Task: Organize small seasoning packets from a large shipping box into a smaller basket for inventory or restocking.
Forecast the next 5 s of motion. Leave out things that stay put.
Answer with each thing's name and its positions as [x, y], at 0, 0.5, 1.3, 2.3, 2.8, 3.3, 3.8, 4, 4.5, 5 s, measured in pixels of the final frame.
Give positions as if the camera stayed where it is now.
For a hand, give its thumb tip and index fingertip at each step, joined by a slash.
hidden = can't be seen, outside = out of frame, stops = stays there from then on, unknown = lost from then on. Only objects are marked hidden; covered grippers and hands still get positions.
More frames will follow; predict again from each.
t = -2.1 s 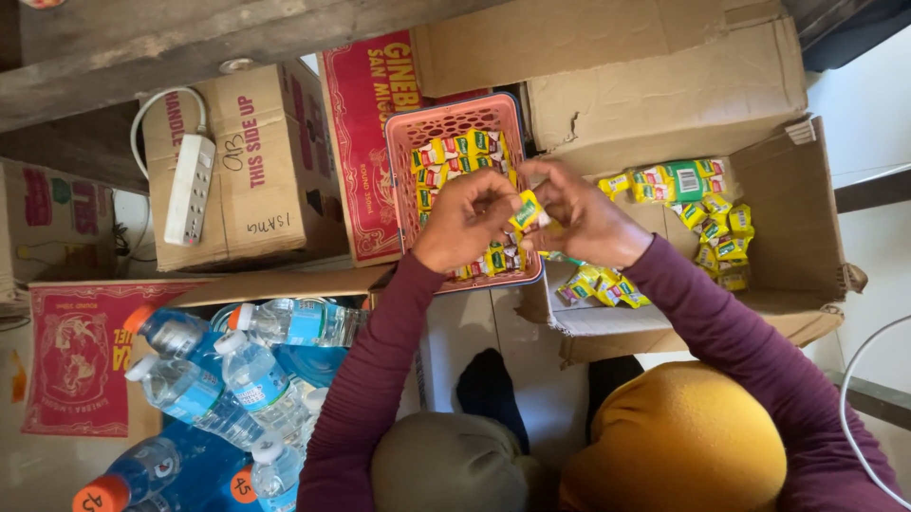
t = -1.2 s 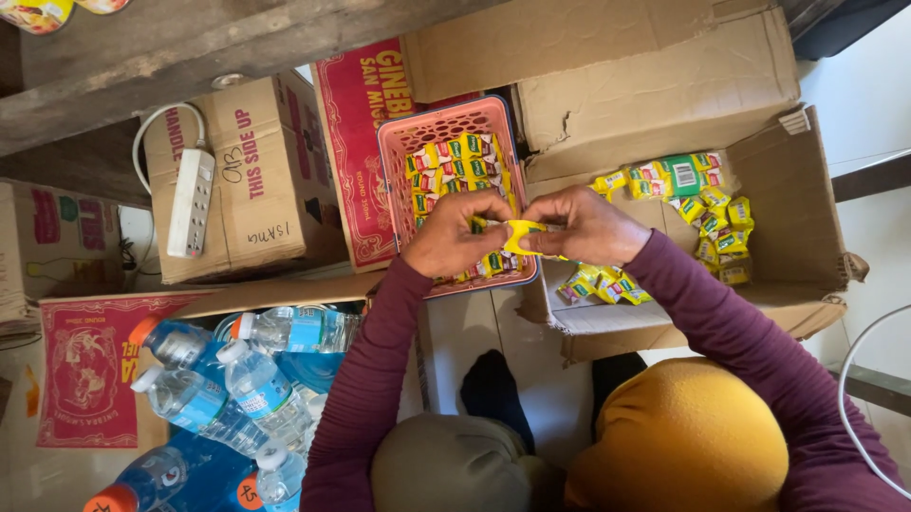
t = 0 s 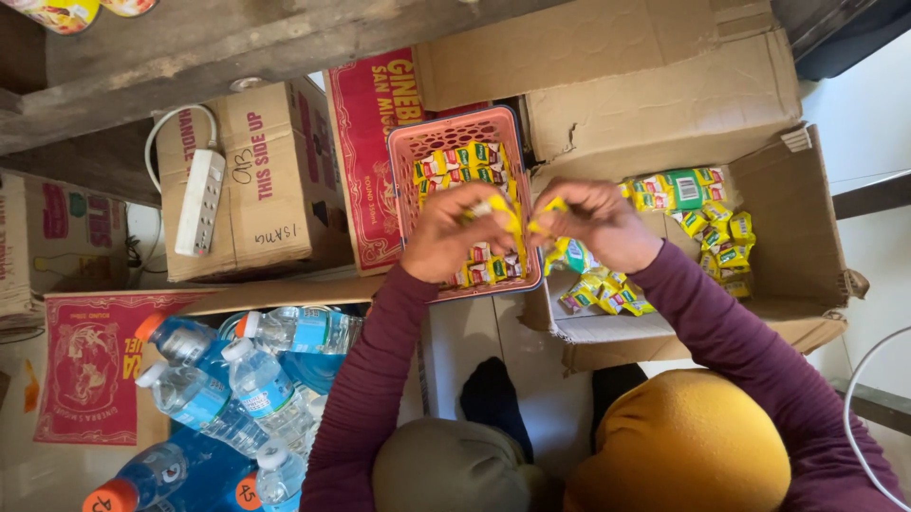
strip of yellow seasoning packets: [549, 225] [554, 211] [547, 212] [524, 238] [537, 233] [542, 243] [533, 239] [537, 238] [541, 258] [587, 248]
left hand: [502, 220]/[505, 214] [491, 230]/[487, 213] [489, 227]/[490, 223] [477, 171]/[486, 206] [490, 181]/[496, 167] [527, 245]/[530, 233] [523, 225]/[522, 219] [521, 236]/[521, 226] [521, 269]/[522, 265] [464, 270]/[472, 259]
right hand: [542, 222]/[537, 223] [544, 202]/[540, 211] [539, 208]/[528, 210] [525, 220]/[516, 225] [535, 232]/[518, 239] [539, 253]/[521, 246] [531, 238]/[523, 247] [535, 249]/[526, 250] [538, 276]/[529, 269] [588, 278]/[582, 280]

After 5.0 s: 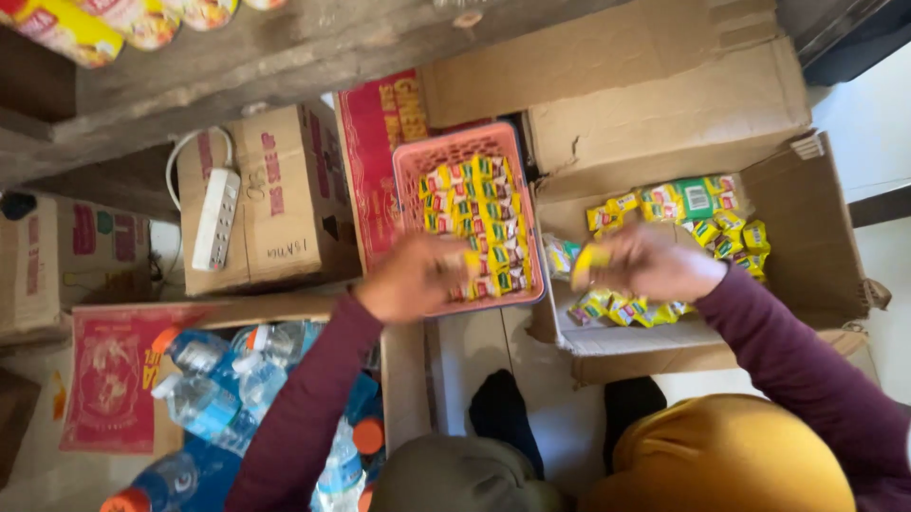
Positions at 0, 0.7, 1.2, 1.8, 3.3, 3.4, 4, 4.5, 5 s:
strip of yellow seasoning packets: [589, 262] [568, 252] [569, 253] [555, 260] [556, 287] [559, 252] [545, 246] [538, 246] [862, 140]
yellow seasoning packet: [464, 262] [508, 256] [507, 252] hidden hidden hidden hidden hidden hidden
yellow seasoning packet: hidden hidden hidden [514, 247] [481, 299] [472, 279] [511, 274] [508, 271] [508, 285]
left hand: [465, 284]/[474, 273] [494, 269]/[497, 264] [493, 264]/[496, 262] [528, 256]/[531, 240] [490, 320]/[496, 311] [472, 299]/[488, 288] [494, 273]/[502, 273] [493, 273]/[492, 274] [488, 256]/[484, 246]
right hand: [591, 291]/[584, 294] [572, 262]/[557, 243] [567, 261]/[551, 247] [554, 275]/[545, 268] [554, 311]/[548, 319] [561, 275]/[544, 280] [548, 257]/[540, 257] [540, 256]/[529, 256] [857, 139]/[867, 136]

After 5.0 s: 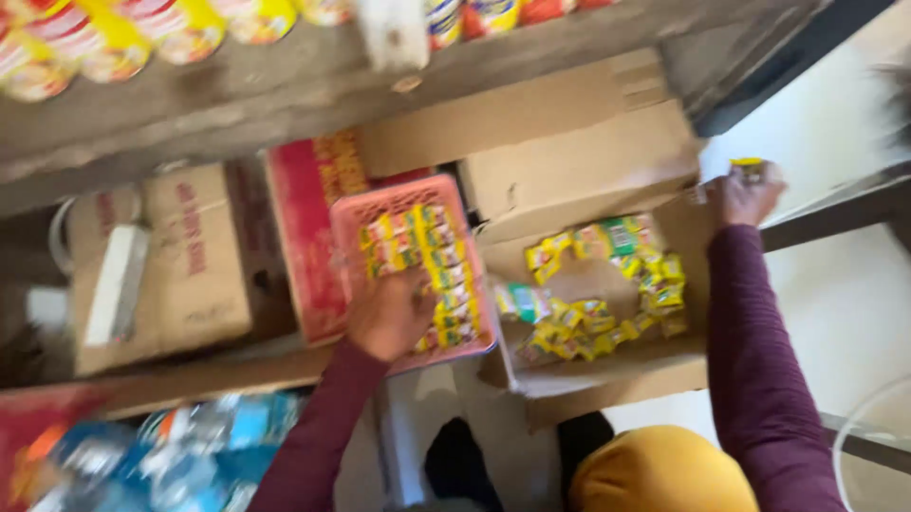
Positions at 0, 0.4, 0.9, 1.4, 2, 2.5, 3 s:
strip of yellow seasoning packets: [746, 169] [597, 185] [430, 237] [401, 258] [408, 336] stops
left hand: [433, 300]/[429, 289] [396, 268]/[392, 259] [317, 259]/[317, 243] [332, 275]/[328, 256] [336, 271]/[328, 254] [342, 274]/[340, 262] [337, 265]/[333, 250]
right hand: [741, 168]/[749, 166] [603, 197]/[609, 181] [429, 249]/[432, 234] [400, 267]/[401, 256] [415, 330]/[407, 331] [415, 324]/[399, 312] [586, 313]/[592, 283]

